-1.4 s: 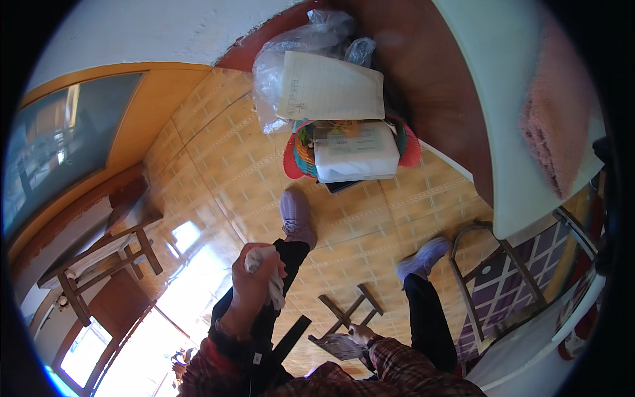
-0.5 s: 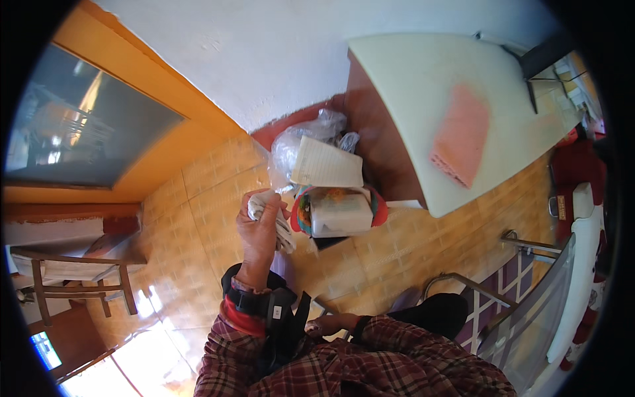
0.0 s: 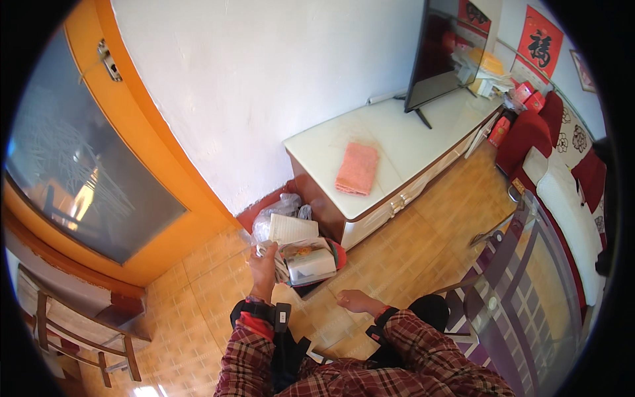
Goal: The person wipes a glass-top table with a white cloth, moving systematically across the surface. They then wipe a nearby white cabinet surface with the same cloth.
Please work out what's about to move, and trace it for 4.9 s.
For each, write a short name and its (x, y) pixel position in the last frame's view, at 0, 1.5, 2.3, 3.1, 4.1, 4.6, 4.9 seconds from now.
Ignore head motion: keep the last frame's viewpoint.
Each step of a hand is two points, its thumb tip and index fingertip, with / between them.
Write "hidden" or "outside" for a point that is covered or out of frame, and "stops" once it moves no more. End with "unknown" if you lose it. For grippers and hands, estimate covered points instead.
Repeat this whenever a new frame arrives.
white folded cloth: (270, 258) (245, 237) (300, 259) (360, 184) (430, 159) stops
left hand: (273, 244)/(269, 243) (237, 220)/(239, 213) (294, 240)/(305, 227) (369, 304)/(367, 283) (412, 334)/(389, 307) (403, 337)/(397, 302) (398, 339)/(399, 299)
right hand: (336, 304)/(340, 301) (322, 310)/(315, 293) (301, 256)/(296, 240) (361, 172)/(364, 166) (413, 163)/(443, 153) (413, 157)/(436, 151) (416, 156)/(435, 152)

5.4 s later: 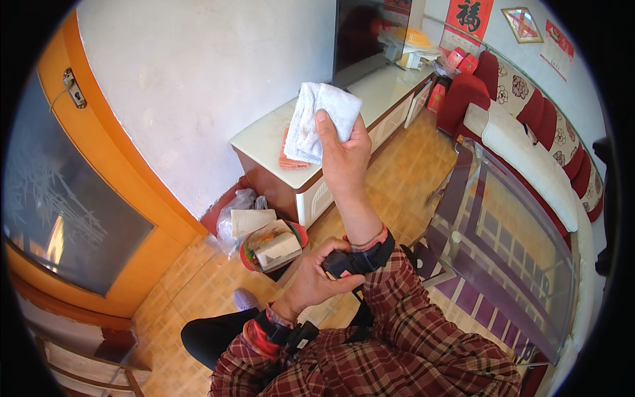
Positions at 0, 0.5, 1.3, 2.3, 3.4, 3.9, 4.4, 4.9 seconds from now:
white folded cloth: (321, 121) (319, 124) (318, 129) (305, 137) (261, 231) (226, 205) (225, 198) (229, 188)
pink folded towel: (289, 155) (289, 155) (289, 155) (289, 155) (289, 155) (291, 140) (327, 132) (304, 141)
left hand: (359, 282)/(350, 247) (354, 270)/(349, 243) (354, 274)/(346, 247) (348, 285)/(347, 261) (267, 219)/(269, 213) (227, 197)/(223, 193) (226, 192)/(221, 187) (231, 183)/(226, 179)
right hand: (322, 110)/(326, 107) (319, 113)/(322, 114) (312, 121)/(321, 118) (296, 129)/(307, 122) (272, 251)/(268, 224) (282, 163)/(290, 137) (333, 155)/(327, 140) (316, 170)/(302, 154)

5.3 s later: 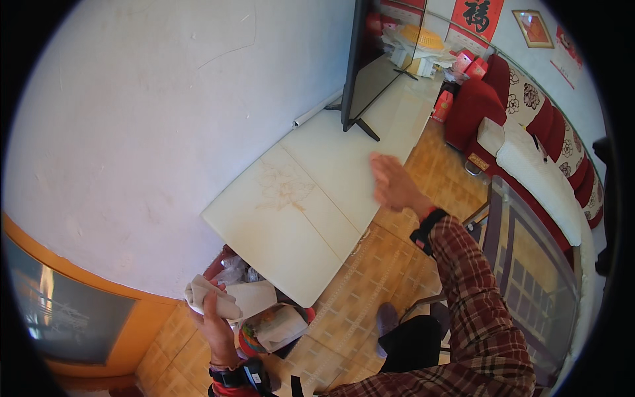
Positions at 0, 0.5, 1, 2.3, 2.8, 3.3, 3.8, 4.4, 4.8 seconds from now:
white folded cloth: (210, 298) (209, 298) (207, 301) (202, 305) (200, 307) (212, 303) (212, 305) (212, 299) (214, 299)
pink folded towel: (383, 177) (298, 230) (272, 206) (323, 136) (332, 129) (308, 163) (288, 201) (297, 202) (288, 195)
white rolled tube: (317, 109) (317, 109) (317, 109) (317, 109) (317, 109) (293, 124) (291, 122) (312, 105) (309, 108)
left hand: (210, 294)/(202, 278) (210, 293)/(204, 280) (209, 296)/(201, 282) (206, 302)/(194, 290) (205, 303)/(196, 292) (216, 298)/(208, 285) stops
right hand: (378, 187)/(370, 166) (318, 247)/(293, 225) (284, 214)/(270, 198) (316, 127)/(328, 117) (324, 119)/(332, 118) (298, 159)/(297, 144) (271, 199)/(256, 192) (308, 151)/(298, 143) (280, 206)/(264, 185)

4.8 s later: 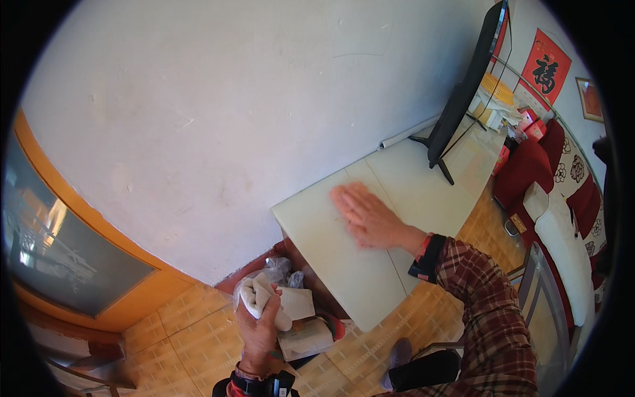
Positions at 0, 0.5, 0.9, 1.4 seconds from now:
pink folded towel: (357, 212) (377, 180) (299, 221) (387, 192)
right hand: (353, 222)/(344, 197) (367, 184)/(358, 168) (295, 234)/(278, 217) (371, 199)/(363, 177)

